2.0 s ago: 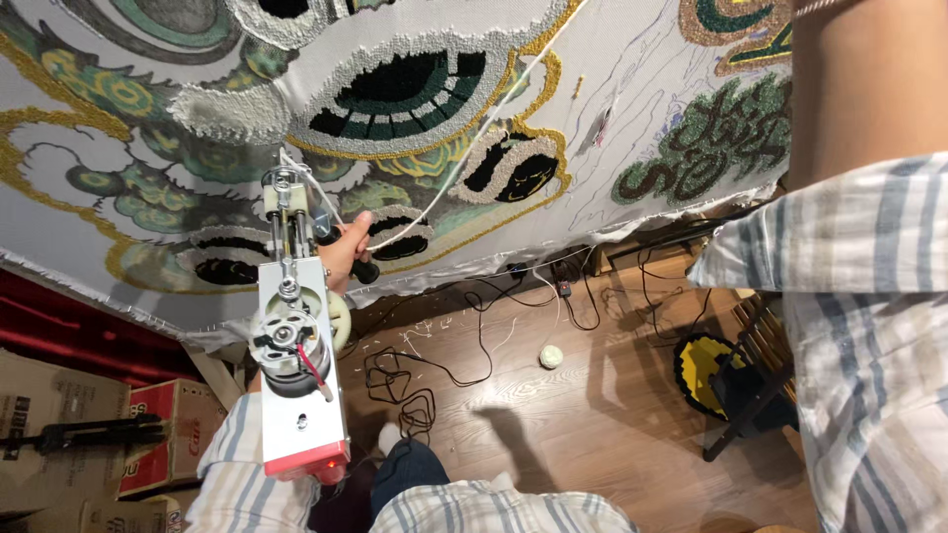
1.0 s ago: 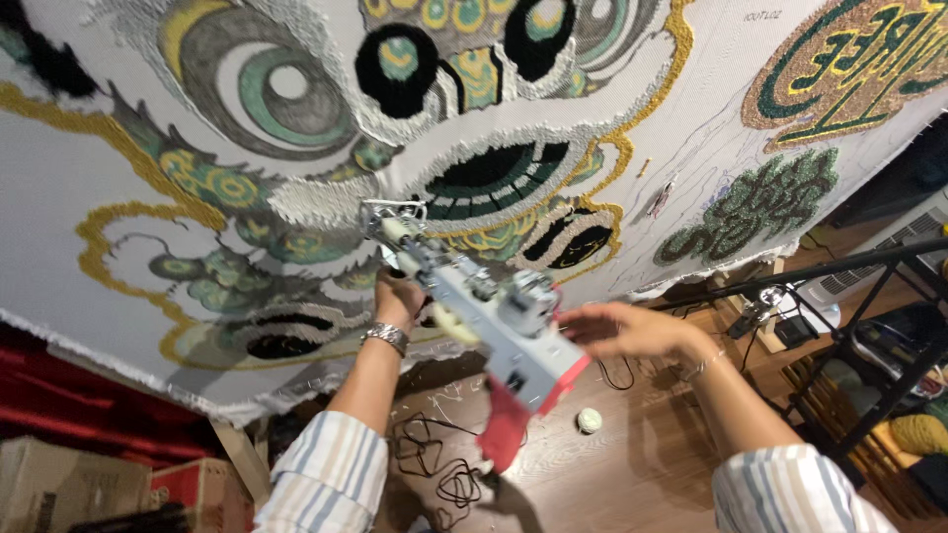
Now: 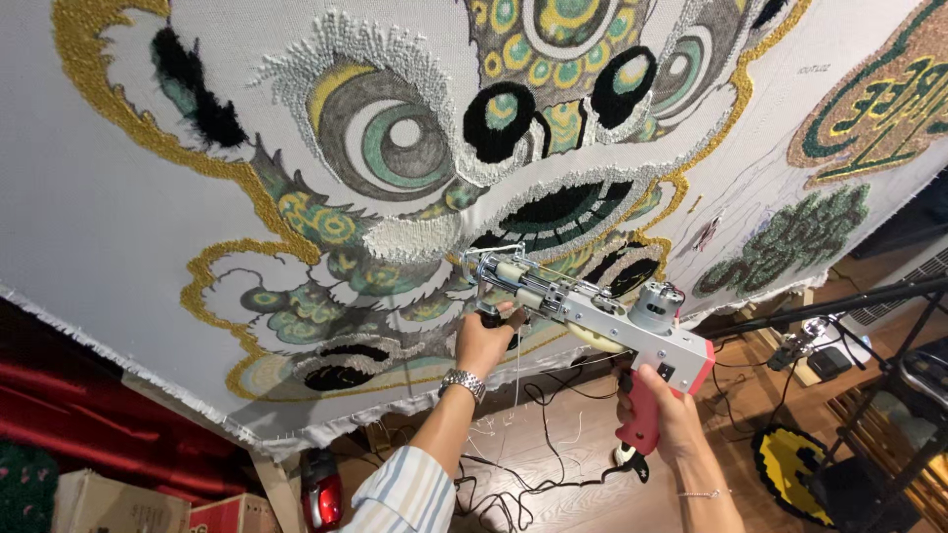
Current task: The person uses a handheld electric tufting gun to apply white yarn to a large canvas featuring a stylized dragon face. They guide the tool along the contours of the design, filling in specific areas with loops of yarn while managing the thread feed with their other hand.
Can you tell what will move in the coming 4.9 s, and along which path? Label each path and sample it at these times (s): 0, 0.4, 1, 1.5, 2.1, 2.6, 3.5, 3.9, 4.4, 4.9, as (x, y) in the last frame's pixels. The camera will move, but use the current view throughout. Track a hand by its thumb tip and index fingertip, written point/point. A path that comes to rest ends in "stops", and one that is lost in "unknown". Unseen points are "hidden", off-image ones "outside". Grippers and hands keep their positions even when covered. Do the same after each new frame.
grey and red tufting gun: (604, 326) (600, 329) (578, 319) (574, 317) (549, 306) (526, 295) (522, 291) (525, 289) (526, 288) (534, 293)
white yarn strand: (517, 363) (509, 366) (489, 354) (500, 353) (485, 335) (480, 331) (492, 330) (495, 334) (485, 330) (489, 328)
left hand: (524, 315)/(511, 311) (520, 320)/(495, 320) (497, 308)/(475, 303) (493, 305)/(473, 300) (458, 285)/(442, 281) (430, 264)/(419, 255) (426, 256)/(418, 251) (424, 254)/(415, 248) (424, 249)/(417, 240) (439, 264)/(431, 261)
right hand: (644, 369)/(627, 373) (619, 371)/(620, 372) (593, 356)/(591, 357) (585, 352)/(588, 355) (540, 341)/(553, 338) (510, 345)/(520, 339) (507, 347)/(519, 336) (508, 347)/(513, 344) (506, 343)/(509, 343) (515, 346)/(518, 349)

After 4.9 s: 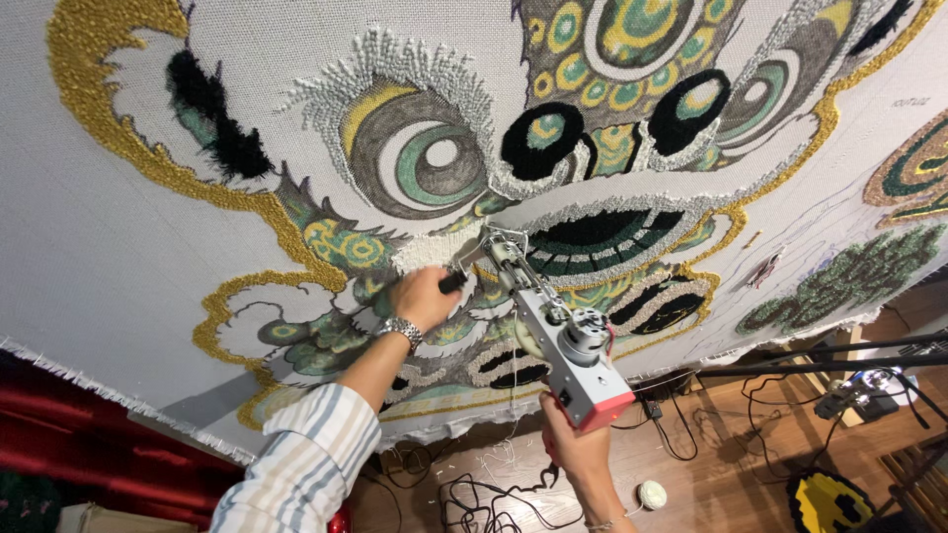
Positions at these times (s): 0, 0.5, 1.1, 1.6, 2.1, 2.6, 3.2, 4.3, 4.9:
grey and red tufting gun: (566, 333) (626, 355) (652, 364) (627, 358) (633, 373) (615, 360) (591, 342) (551, 329) (551, 325)
white yarn strand: (514, 370) (520, 378) (533, 384) (513, 388) (515, 392) (505, 386) (491, 366) (491, 381) (522, 364)
left hand: (460, 293)/(452, 289) (549, 330)/(544, 331) (552, 345)/(556, 352) (540, 334)/(540, 335) (538, 346)/(533, 345) (526, 336)/(519, 340) (507, 315)/(499, 316) (473, 283)/(452, 288) (473, 277)/(454, 280)
right hand: (543, 396)/(546, 397) (634, 429)/(622, 405) (667, 447)/(647, 418) (635, 430)/(619, 409) (641, 448)/(621, 423) (619, 435)/(601, 414) (575, 405)/(570, 390) (529, 396)/(533, 396) (532, 396)/(543, 382)

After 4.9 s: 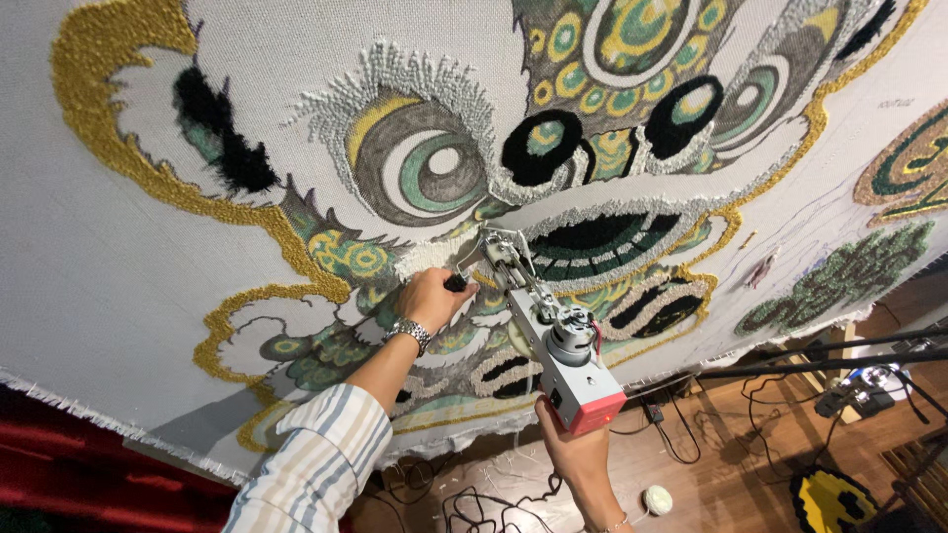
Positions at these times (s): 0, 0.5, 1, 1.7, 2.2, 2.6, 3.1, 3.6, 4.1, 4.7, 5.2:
grey and red tufting gun: (555, 333) (551, 336) (553, 334) (566, 332) (647, 350) (666, 358) (643, 374) (625, 369) (616, 356) (575, 338) (569, 339)
white yarn strand: (529, 373) (529, 383) (519, 383) (536, 385) (550, 371) (548, 384) (531, 398) (520, 398) (514, 392) (514, 378) (525, 365)
left hand: (477, 287)/(458, 291) (476, 288)/(457, 292) (478, 281)/(458, 288) (486, 283)/(470, 285) (565, 329)/(558, 332) (563, 340)/(567, 340) (545, 360)/(540, 367) (533, 362)/(530, 364) (527, 348)/(521, 349) (487, 316)/(466, 311) (462, 300)/(454, 297)
right hand: (540, 404)/(551, 390) (535, 404)/(551, 389) (540, 400)/(555, 382) (551, 402)/(568, 388) (667, 432)/(649, 404) (682, 446)/(655, 412) (656, 455)/(634, 428) (642, 448)/(625, 425) (627, 426)/(622, 421) (566, 399)/(572, 399) (555, 407)/(559, 407)

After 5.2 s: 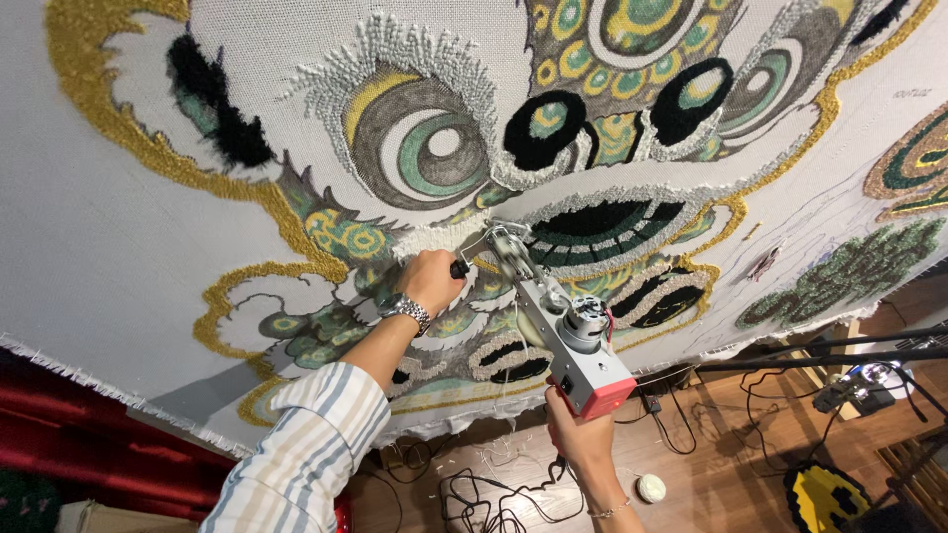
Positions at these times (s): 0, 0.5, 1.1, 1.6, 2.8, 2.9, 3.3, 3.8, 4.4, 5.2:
grey and red tufting gun: (566, 323) (567, 319) (567, 312) (570, 311) (637, 317) (648, 320) (675, 344) (636, 352) (623, 327) (577, 316)
white yarn strand: (520, 348) (517, 351) (527, 345) (530, 346) (525, 361) (534, 365) (554, 380) (527, 388) (524, 373) (517, 351)
left hand: (459, 280)/(451, 278) (461, 270)/(452, 271) (458, 259)/(452, 263) (460, 261)/(455, 257) (560, 298)/(548, 300) (561, 302)/(560, 297) (573, 319)/(570, 319) (548, 344)/(541, 344) (539, 319)/(535, 322) (484, 285)/(474, 286)
right hand: (549, 390)/(552, 391) (550, 389)/(562, 375) (550, 385)/(561, 371) (553, 381)/(569, 363) (651, 398)/(632, 372) (666, 406)/(645, 375) (687, 433)/(662, 395) (646, 433)/(626, 404) (627, 402)/(611, 380) (566, 387)/(569, 377)

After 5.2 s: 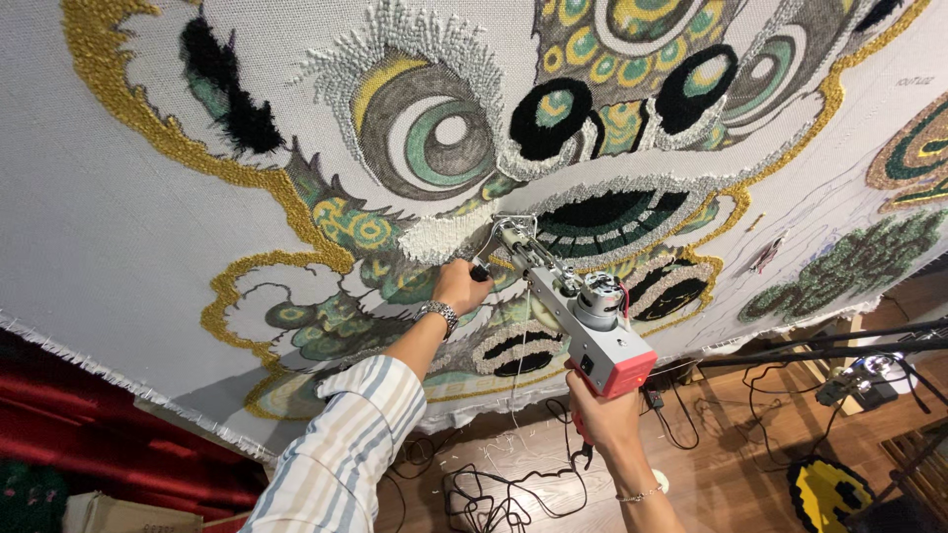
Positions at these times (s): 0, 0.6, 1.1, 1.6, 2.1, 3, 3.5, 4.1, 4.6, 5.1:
grey and red tufting gun: (581, 309) (584, 305) (586, 302) (588, 302) (592, 303) (646, 317) (673, 338) (668, 353) (642, 348) (628, 339)
white yarn strand: (523, 343) (528, 339) (532, 339) (532, 338) (533, 338) (578, 351) (573, 369) (560, 384) (535, 389) (524, 383)
left hand: (490, 280)/(479, 283) (492, 273)/(481, 274) (490, 269)/(478, 272) (494, 268)/(478, 269) (495, 268)/(482, 271) (570, 299)/(570, 286) (579, 297)/(574, 294) (571, 331)/(570, 335) (542, 339)/(542, 344) (534, 337)/(523, 342)
right hand: (571, 376)/(574, 367) (571, 371)/(574, 364) (573, 367)/(580, 359) (573, 368)/(576, 357) (576, 371)/(578, 361) (665, 400)/(645, 375) (693, 427)/(665, 392) (683, 436)/(659, 407) (655, 427)/(632, 404) (640, 414)/(618, 394)

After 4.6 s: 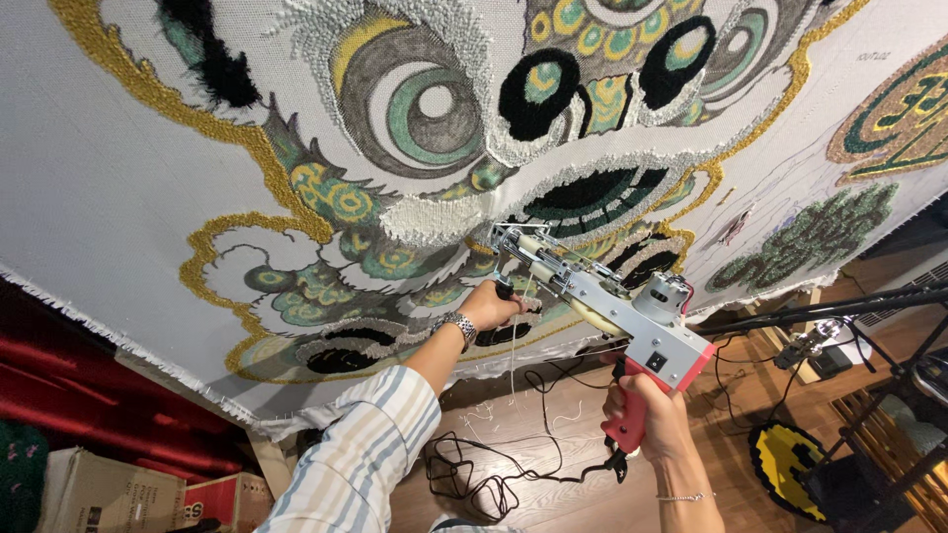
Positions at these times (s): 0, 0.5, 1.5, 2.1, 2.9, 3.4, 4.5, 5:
grey and red tufting gun: (616, 309) (603, 301) (550, 285) (550, 282) (558, 271) (563, 267) (571, 264) (632, 278)
white yarn strand: (512, 352) (502, 346) (516, 328) (510, 290) (509, 291) (511, 287) (516, 289) (549, 312)
left hand: (520, 304)/(520, 309) (512, 302)/(501, 307) (471, 254)/(450, 254) (457, 246)/(448, 242) (459, 236)/(447, 233) (462, 228)/(450, 223) (468, 225)/(453, 223) (558, 258)/(550, 252)
right hand: (627, 381)/(605, 361) (613, 370)/(593, 353) (531, 342)/(533, 348) (531, 344)/(529, 339) (533, 333)/(534, 329) (539, 329)/(541, 319) (548, 330)/(549, 319) (643, 351)/(622, 328)

